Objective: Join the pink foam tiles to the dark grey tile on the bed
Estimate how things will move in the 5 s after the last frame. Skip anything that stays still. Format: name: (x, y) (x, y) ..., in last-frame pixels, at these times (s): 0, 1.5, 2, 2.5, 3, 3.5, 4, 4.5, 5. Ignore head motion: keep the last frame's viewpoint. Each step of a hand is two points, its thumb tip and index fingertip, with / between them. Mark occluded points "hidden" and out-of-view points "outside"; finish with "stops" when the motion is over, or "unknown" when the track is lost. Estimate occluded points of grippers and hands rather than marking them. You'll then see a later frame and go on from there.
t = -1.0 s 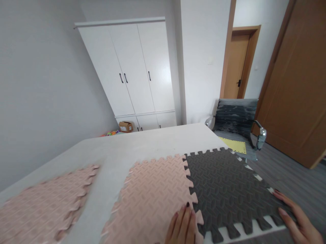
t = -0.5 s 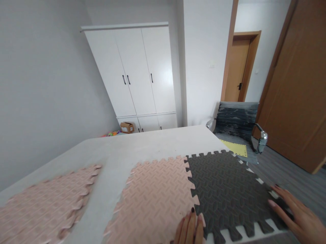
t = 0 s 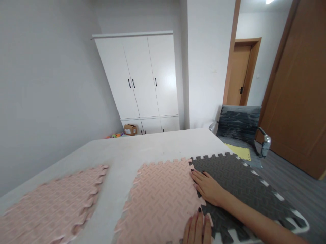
pink foam tile: (59, 200) (59, 200) (89, 168) (112, 143) (207, 146) (203, 143) stops
left hand: (203, 223)/(207, 217) (122, 224)/(125, 219) unknown
right hand: (195, 185)/(190, 174) (216, 209)/(208, 186) unknown

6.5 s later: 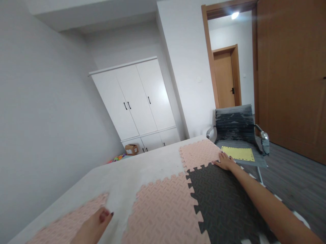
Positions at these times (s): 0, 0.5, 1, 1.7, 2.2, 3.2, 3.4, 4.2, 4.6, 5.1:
pink foam tile: (65, 228) (98, 189) (118, 164) (164, 164) stops
right hand: (213, 161)/(219, 154) (214, 161)/(219, 154) (214, 161)/(219, 153) (214, 160)/(219, 153) (214, 160)/(219, 153) (213, 160)/(219, 153) (214, 160)/(219, 153) (182, 170)/(181, 163) (180, 171)/(181, 164) (178, 164)/(179, 159)

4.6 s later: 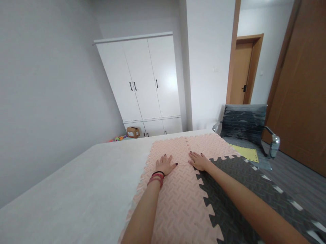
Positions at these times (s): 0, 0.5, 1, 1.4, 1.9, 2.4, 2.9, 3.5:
right hand: (189, 161)/(189, 154) (186, 154)/(186, 149) (184, 148)/(186, 145) (181, 144)/(184, 142) (183, 141)/(183, 140) (188, 154)/(185, 149) (188, 159)/(185, 154) (184, 164)/(184, 156)

